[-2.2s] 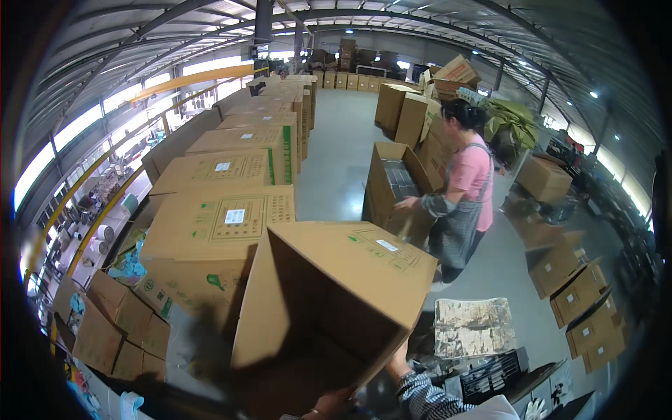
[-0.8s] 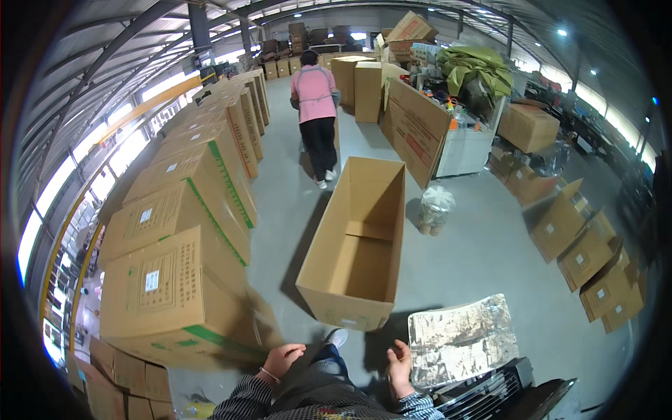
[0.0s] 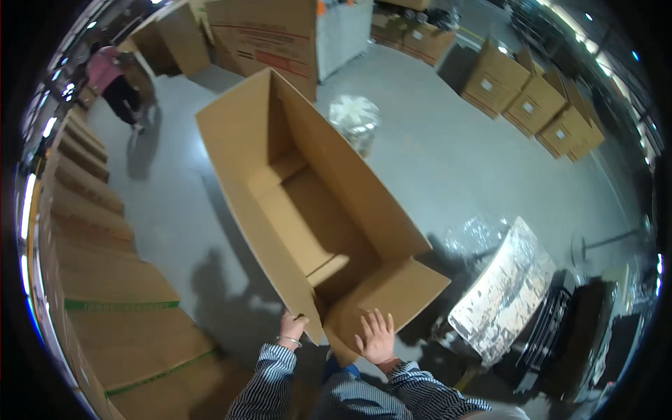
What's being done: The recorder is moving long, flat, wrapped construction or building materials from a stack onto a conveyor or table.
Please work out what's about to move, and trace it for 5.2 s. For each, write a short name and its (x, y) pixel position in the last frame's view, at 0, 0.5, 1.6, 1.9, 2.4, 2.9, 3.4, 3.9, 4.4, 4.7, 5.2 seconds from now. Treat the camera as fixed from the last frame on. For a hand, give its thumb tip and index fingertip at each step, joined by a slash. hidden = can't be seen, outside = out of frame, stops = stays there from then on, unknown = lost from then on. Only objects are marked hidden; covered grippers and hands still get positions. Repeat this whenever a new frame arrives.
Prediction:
open empty cardboard box: (310, 215) (353, 222) hidden hidden hidden hidden hidden hidden hidden hidden hidden
pair of wrapped slat bundles: hidden hidden hidden (614, 352) (614, 352) (614, 352) (615, 353) (614, 359) (603, 375) (599, 383) (597, 388)
left hand: (305, 318)/(304, 308) (357, 330)/(358, 318) outside (554, 411)/(553, 411) (575, 419)/(573, 419) (589, 400)/(587, 400) (602, 377)/(598, 373) (589, 398)/(588, 396) (594, 393)/(589, 390) unknown
right hand: (356, 337)/(365, 318) (381, 309)/(386, 305) outside outside outside unknown

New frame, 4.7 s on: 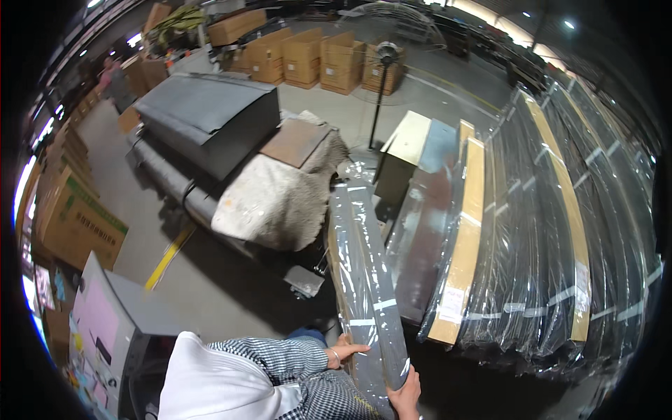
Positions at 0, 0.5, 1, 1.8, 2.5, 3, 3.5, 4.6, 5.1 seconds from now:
pair of wrapped slat bundles: (362, 283) (338, 285) (330, 268) (341, 217) hidden hidden hidden hidden hidden
wrapped slat bundle: (464, 241) (464, 241) (464, 241) (441, 217) (420, 222) (417, 261) (361, 287) (356, 252) (367, 226)
wrapped slat bundle: hidden hidden hidden (469, 216) (461, 191) (442, 258) (388, 277) (359, 227) (379, 206)
wrapped slat bundle: (562, 194) (562, 194) (562, 194) (562, 194) (562, 194) (562, 194) (562, 194) (562, 194) (557, 211)
left hand: (369, 348)/(356, 340) (326, 283)/(322, 283) (299, 250)/(305, 250) (400, 294)/(397, 291) (381, 310)/(384, 317) (400, 347)/(388, 331) (389, 347)/(370, 331) (310, 230)/(316, 234) (471, 264)/(474, 268)
right hand: (387, 386)/(410, 367) (373, 320)/(382, 287) (348, 274)/(351, 246) (405, 301)/(431, 288) (434, 277)/(451, 264) (415, 348)/(444, 339) (411, 376)/(431, 353) (388, 219)/(394, 196) (575, 321)/(589, 310)

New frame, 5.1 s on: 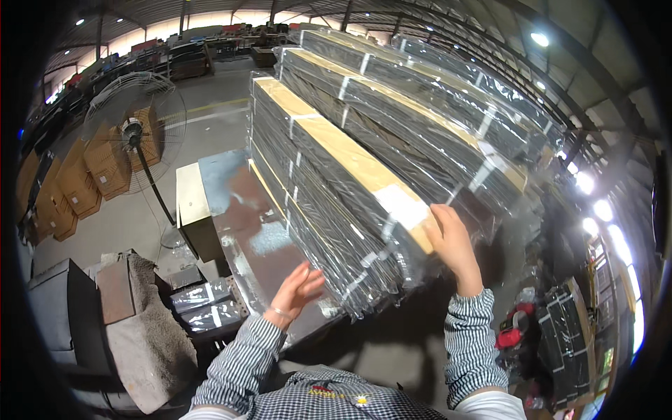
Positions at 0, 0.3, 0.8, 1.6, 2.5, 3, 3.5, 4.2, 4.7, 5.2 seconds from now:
wrapped slat bundle: (341, 157) (279, 202) (268, 272) (267, 317) (230, 368) (212, 366) (213, 334) (200, 328) hidden hidden
wrapped slat bundle: hidden (347, 169) (280, 222) (275, 305) (207, 358) (196, 350) (202, 302) (193, 304) hidden hidden
wrapped slat bundle: hidden hidden (304, 181) (304, 181) (304, 181) (304, 181) (304, 181) (293, 216) (272, 271) (276, 298)
wrapped slat bundle: hidden hidden hidden hidden hidden hidden hidden (333, 207) (284, 231) (299, 280)
left hand: (302, 268)/(312, 263) (269, 233)/(282, 234) (278, 316)/(290, 311) (321, 346)/(299, 345) (223, 353)/(227, 357) (218, 352)/(227, 362) (177, 347)/(188, 350) (298, 264)/(297, 260) (285, 332)/(303, 328) (323, 337)/(323, 337)
right hand: (429, 226)/(435, 207) (407, 247)/(420, 229) (329, 314)/(347, 282) (370, 359)/(368, 330) (287, 338)/(264, 312) (276, 337)/(252, 311) (215, 303)/(199, 282) (384, 275)/(398, 258) (332, 323)/(342, 298) (373, 352)/(382, 322)

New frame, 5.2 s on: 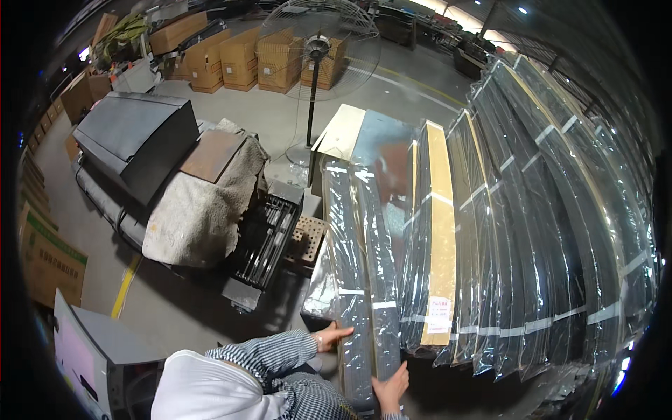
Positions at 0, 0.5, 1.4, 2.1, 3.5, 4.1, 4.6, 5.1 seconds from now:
wrapped slat bundle: (352, 273) (294, 292) (234, 279) (238, 271) hidden hidden hidden hidden
wrapped slat bundle: (381, 273) (328, 280) (276, 250) (283, 249) hidden hidden hidden hidden
wrapped slat bundle: (439, 226) (439, 226) (439, 226) (439, 226) (360, 249) (355, 255) (356, 283) (311, 282)
wrapped slat bundle: hidden hidden hidden hidden (432, 228) (385, 254) (385, 278) (336, 275)
left hand: (353, 334)/(353, 333) (338, 356)/(327, 352) (284, 283)/(280, 292) (262, 269)/(254, 275) (330, 322)/(329, 319) (349, 339)/(332, 329) (357, 339)/(349, 341) (339, 350)/(331, 346)
right hand: (373, 380)/(407, 364) (368, 381)/(386, 355) (329, 305)/(331, 267) (307, 278)/(309, 246) (404, 325)/(436, 310) (359, 361)/(381, 346) (374, 384)/(408, 367) (364, 382)/(384, 357)

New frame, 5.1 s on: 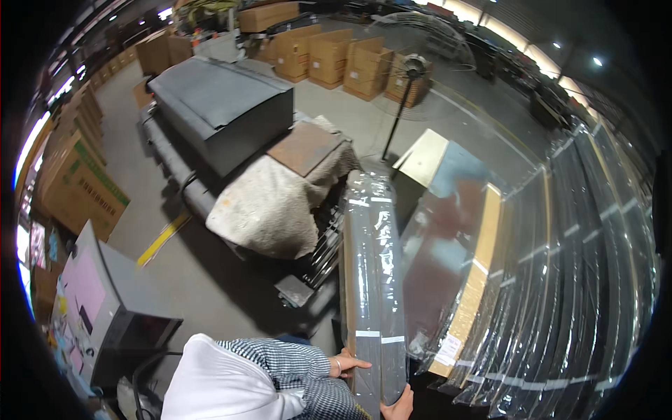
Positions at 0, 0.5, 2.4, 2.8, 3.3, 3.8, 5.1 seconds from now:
wrapped slat bundle: (364, 294) (325, 298) (341, 244) hidden hidden hidden hidden
wrapped slat bundle: (391, 294) (358, 283) (357, 224) hidden hidden hidden hidden
wrapped slat bundle: hidden hidden hidden hidden (545, 217) (442, 264) (336, 317)
wrapped slat bundle: hidden hidden (615, 273) (615, 273) (608, 290) (492, 250) (364, 309)
left hand: (371, 366)/(361, 359) (349, 312)/(334, 316) (434, 288)/(434, 290) (589, 309)/(585, 309) (558, 210)/(552, 219) (413, 292)/(424, 295) (359, 356)/(345, 355)
right hand: (381, 401)/(409, 382) (389, 354)/(404, 324) unknown

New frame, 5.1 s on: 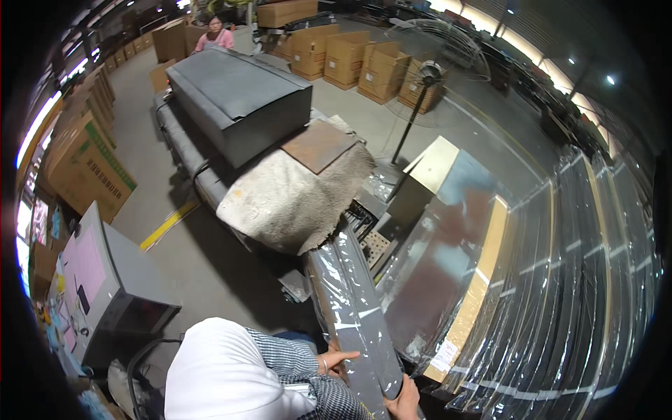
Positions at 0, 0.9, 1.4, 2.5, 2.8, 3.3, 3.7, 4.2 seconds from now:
wrapped slat bundle: (338, 315) (340, 268) (339, 280) hidden hidden hidden hidden hidden
wrapped slat bundle: (365, 310) (370, 254) (359, 255) hidden hidden hidden hidden hidden
wrapped slat bundle: (604, 262) hidden hidden (580, 313) (519, 296) (433, 298) (399, 305) (341, 320)
wrapped slat bundle: hidden hidden hidden (578, 370) (565, 310) (458, 301) (425, 305) (368, 310)
left hand: (358, 356)/(343, 353) (344, 274)/(339, 282) (323, 256)/(313, 263) (554, 297)/(541, 296) (495, 281)/(503, 296) (376, 352)/(377, 363) (391, 350)/(385, 348) (357, 353)/(343, 349)
right hand: (382, 396)/(403, 376) (386, 318)/(406, 287) (367, 289)/(377, 263) (568, 417)/(575, 408) (529, 401)/(543, 391) (395, 387)/(428, 381) (383, 391)/(414, 386) (386, 394)/(404, 372)

